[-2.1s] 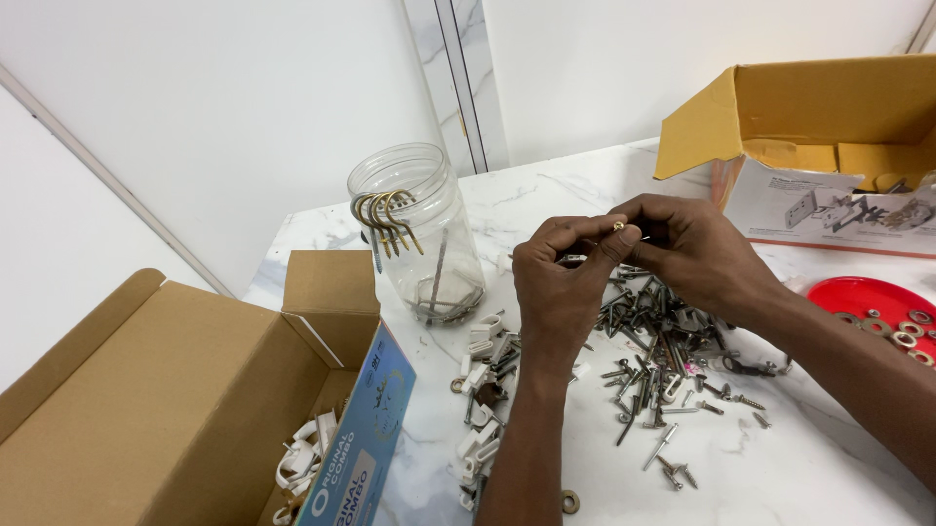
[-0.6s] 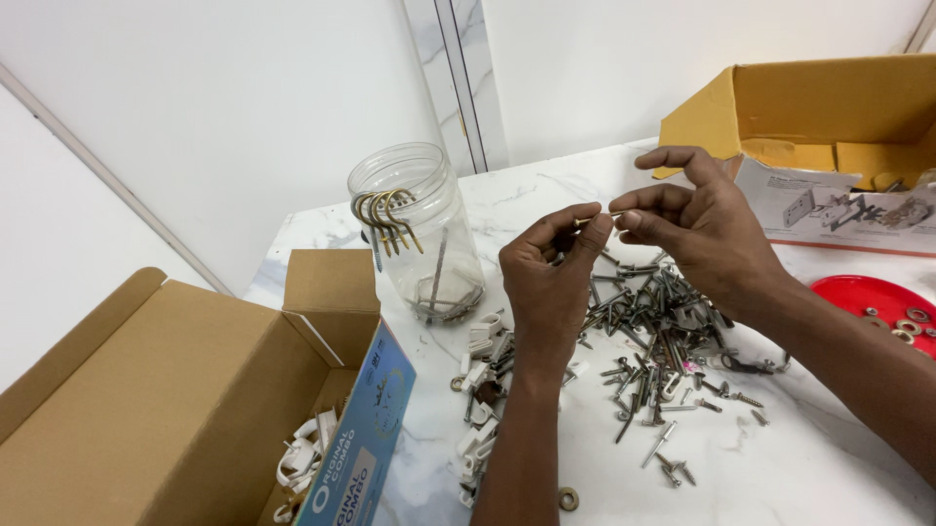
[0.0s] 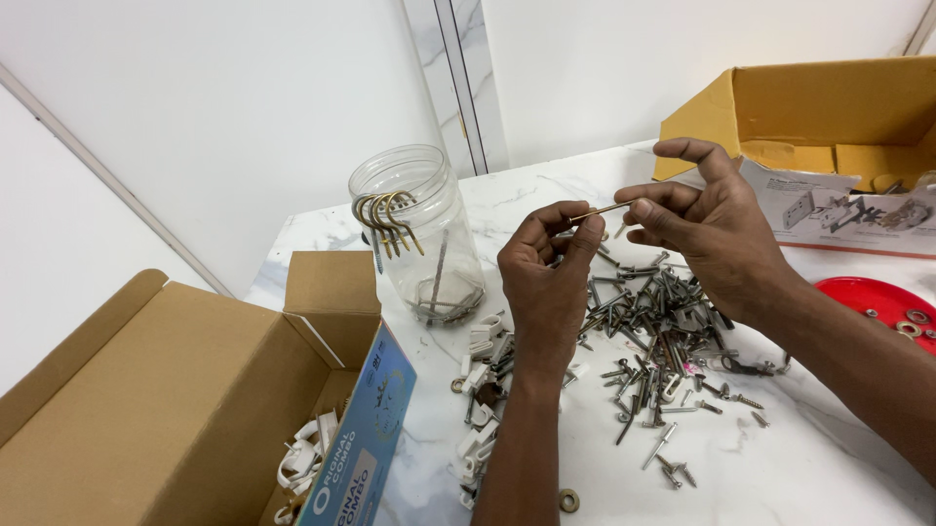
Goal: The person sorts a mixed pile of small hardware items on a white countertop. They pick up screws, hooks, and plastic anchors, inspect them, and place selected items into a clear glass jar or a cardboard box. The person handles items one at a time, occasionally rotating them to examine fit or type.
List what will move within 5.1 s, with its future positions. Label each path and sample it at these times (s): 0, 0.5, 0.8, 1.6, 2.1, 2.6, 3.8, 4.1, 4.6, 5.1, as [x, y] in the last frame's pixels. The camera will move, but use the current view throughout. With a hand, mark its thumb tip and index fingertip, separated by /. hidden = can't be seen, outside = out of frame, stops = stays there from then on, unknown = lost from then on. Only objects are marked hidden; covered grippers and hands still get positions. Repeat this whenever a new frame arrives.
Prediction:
long brass screw: [600, 210] [601, 215] [608, 218] [591, 235] hidden hidden [625, 262] [622, 226] [627, 221] [612, 212]
left hand: [600, 218]/[590, 211] [603, 221]/[596, 211] [610, 221]/[600, 213] [619, 225]/[611, 213] [623, 224]/[614, 224] [613, 235]/[605, 241] [626, 228]/[627, 212] [632, 245]/[621, 210] [589, 222]/[606, 214] [578, 214]/[590, 219]
right hand: [641, 208]/[658, 154] [642, 197]/[629, 210] [644, 189]/[634, 231] [633, 203]/[630, 239] [624, 223]/[626, 241] [619, 235]/[625, 236] [636, 213]/[633, 245] [654, 184]/[636, 221] [659, 190]/[633, 196] [651, 205]/[624, 204]

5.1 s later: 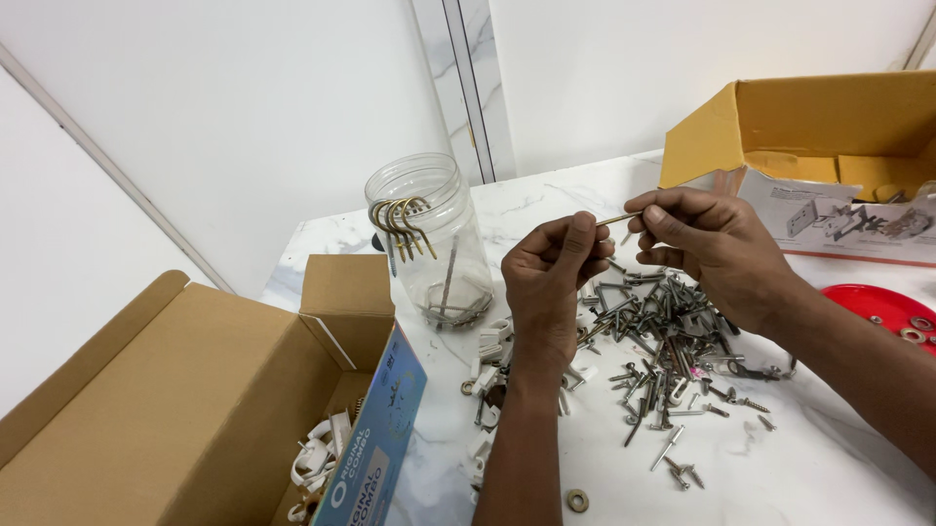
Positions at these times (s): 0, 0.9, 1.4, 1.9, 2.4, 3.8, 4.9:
long brass screw: [617, 219] [484, 170] [441, 175] [450, 218] [440, 303] stops
left hand: [585, 221]/[596, 225] [509, 214]/[532, 180] [461, 219]/[511, 186] [458, 221]/[506, 183] [506, 212]/[543, 209] [606, 235]/[610, 240] [595, 233]/[601, 234]
right hand: [656, 213]/[629, 211] [528, 185]/[519, 181] [469, 184]/[466, 180] [466, 191]/[461, 180] [528, 195]/[519, 183] [676, 404]/[636, 369] [647, 392]/[637, 369]

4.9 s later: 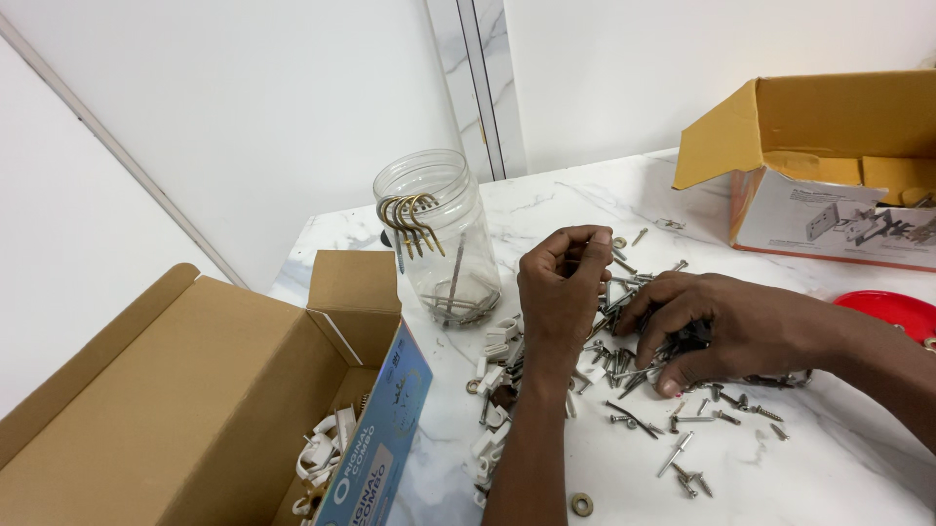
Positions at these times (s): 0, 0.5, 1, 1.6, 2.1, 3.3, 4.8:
flat metal washer: hidden [650, 372] [650, 372] [648, 368] [646, 364] [648, 245] [651, 238]
left hand: [606, 233]/[613, 234] [606, 232]/[613, 234] [609, 234]/[615, 236] [612, 235]/[616, 238] [611, 235]/[615, 237] [645, 252]/[642, 226] [659, 254]/[654, 248]
right hand: [657, 395]/[647, 372] [661, 350]/[641, 368] [655, 364]/[644, 365] [656, 389]/[649, 385] [651, 385]/[641, 368] [671, 240]/[647, 251] [664, 260]/[654, 241]

